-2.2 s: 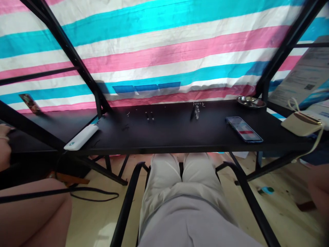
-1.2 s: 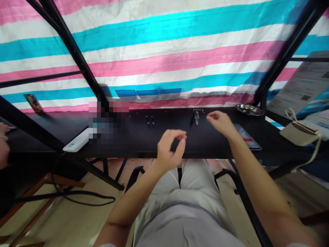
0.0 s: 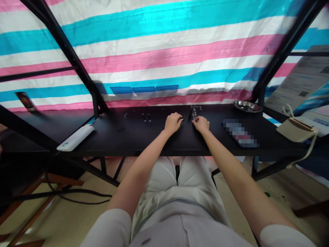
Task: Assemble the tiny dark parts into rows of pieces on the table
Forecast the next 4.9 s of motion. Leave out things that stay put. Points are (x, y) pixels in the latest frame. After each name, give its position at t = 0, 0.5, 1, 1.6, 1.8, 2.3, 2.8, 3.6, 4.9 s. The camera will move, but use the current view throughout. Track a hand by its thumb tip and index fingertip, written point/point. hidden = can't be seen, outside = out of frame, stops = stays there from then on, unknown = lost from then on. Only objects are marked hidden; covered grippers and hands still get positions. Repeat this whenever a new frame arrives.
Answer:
small dark rod with silver ends: (182, 119) (169, 119) (169, 120) (170, 120) (170, 120) (172, 122) (171, 123) (155, 120) (154, 118)
left hand: (182, 119)/(182, 118) (167, 119)/(167, 119) (167, 120)/(167, 119) (167, 119)/(168, 118) (168, 119)/(168, 118) (171, 123)/(171, 121) (171, 123)/(171, 121) (136, 120)/(140, 120) (136, 120)/(140, 120)
right hand: (193, 121)/(195, 121) (179, 124)/(179, 124) (175, 124)/(174, 123) (177, 124)/(177, 123) (177, 124)/(176, 123) (176, 123)/(176, 123) (173, 125)/(173, 124) (155, 123)/(156, 121) (166, 125)/(165, 126)

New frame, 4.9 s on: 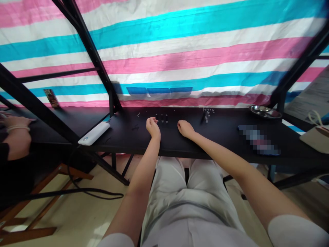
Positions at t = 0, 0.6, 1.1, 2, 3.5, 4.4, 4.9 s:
small dark rod with silver ends: hidden hidden hidden (200, 119) (192, 123) (193, 126) (190, 123)
left hand: (151, 119)/(155, 119) (161, 118)/(165, 120) (198, 128)/(199, 116) (198, 120)/(197, 119) (189, 123)/(189, 122) (192, 127)/(191, 126) (172, 114)/(176, 118)
right hand: (179, 126)/(178, 126) (201, 127)/(204, 127) (204, 122)/(209, 122) (205, 121)/(208, 121) (197, 125)/(197, 125) (193, 128)/(194, 127) (188, 127)/(190, 127)

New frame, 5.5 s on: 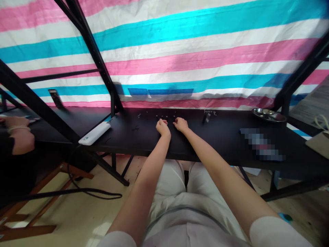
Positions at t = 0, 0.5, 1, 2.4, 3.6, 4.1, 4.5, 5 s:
small dark rod with silver ends: hidden hidden hidden (207, 117) (184, 123) (184, 120) (184, 120) (185, 122)
left hand: (160, 119)/(166, 121) (159, 120)/(164, 122) (162, 118)/(168, 122) (180, 121)/(178, 129) (184, 126)/(186, 120) (181, 121)/(181, 118) (183, 122)/(183, 120) (182, 122)/(184, 119)
right hand: (173, 123)/(174, 122) (171, 123)/(172, 123) (174, 125)/(175, 124) (209, 115)/(209, 116) (187, 122)/(183, 122) (188, 121)/(184, 118) (187, 123)/(184, 121) (185, 125)/(186, 123)

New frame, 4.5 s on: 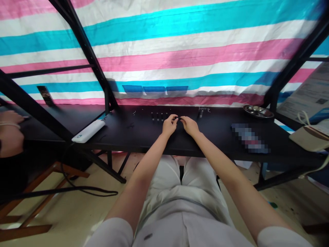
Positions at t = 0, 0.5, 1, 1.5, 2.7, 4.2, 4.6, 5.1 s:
small dark rod with silver ends: (179, 117) (179, 119) (180, 119) (180, 119) (181, 119) (172, 118) stops
left hand: (177, 119)/(178, 117) (177, 119)/(178, 116) (177, 118)/(179, 117) (178, 118)/(178, 120) (177, 120)/(178, 119) (153, 115)/(158, 116) (154, 116)/(159, 116) (157, 114)/(162, 115)
right hand: (182, 120)/(179, 118) (180, 122)/(180, 120) (181, 122)/(180, 118) (183, 121)/(182, 117) (183, 123)/(182, 115) (170, 121)/(172, 121) (168, 121)/(170, 121) (174, 122)/(175, 121)

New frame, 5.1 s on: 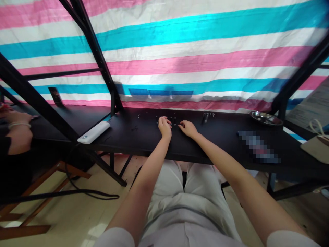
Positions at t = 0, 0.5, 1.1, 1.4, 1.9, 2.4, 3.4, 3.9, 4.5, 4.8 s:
small dark rod with silver ends: (204, 119) (204, 119) (202, 121) (196, 124) (188, 127) (188, 125) (188, 127) (188, 126) (188, 121) (182, 122)
left hand: (162, 118)/(167, 119) (174, 119)/(177, 122) (177, 121)/(180, 123) (184, 126)/(186, 120) (184, 128)/(188, 126) (183, 125)/(186, 123) (187, 128)/(188, 127) (186, 127)/(187, 126) (172, 118)/(174, 119) (166, 117)/(170, 119)
right hand: (179, 126)/(180, 125) (202, 124)/(209, 124) (201, 122)/(202, 122) (194, 127)/(195, 128) (188, 129)/(188, 129) (189, 128)/(189, 129) (189, 129)/(187, 126) (188, 129)/(187, 126) (188, 123)/(188, 124) (180, 125)/(181, 125)

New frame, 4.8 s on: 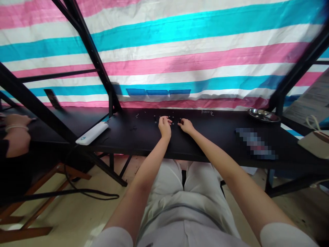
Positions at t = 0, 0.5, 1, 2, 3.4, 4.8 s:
left hand: (164, 117)/(168, 118) (165, 117)/(168, 119) (184, 128)/(185, 126) (185, 133)/(189, 129) (177, 125)/(178, 128) (181, 127)/(181, 125)
right hand: (178, 124)/(179, 124) (176, 124)/(177, 123) (187, 127)/(189, 126) (189, 128)/(190, 124) (183, 126)/(183, 125) (186, 128)/(186, 128)

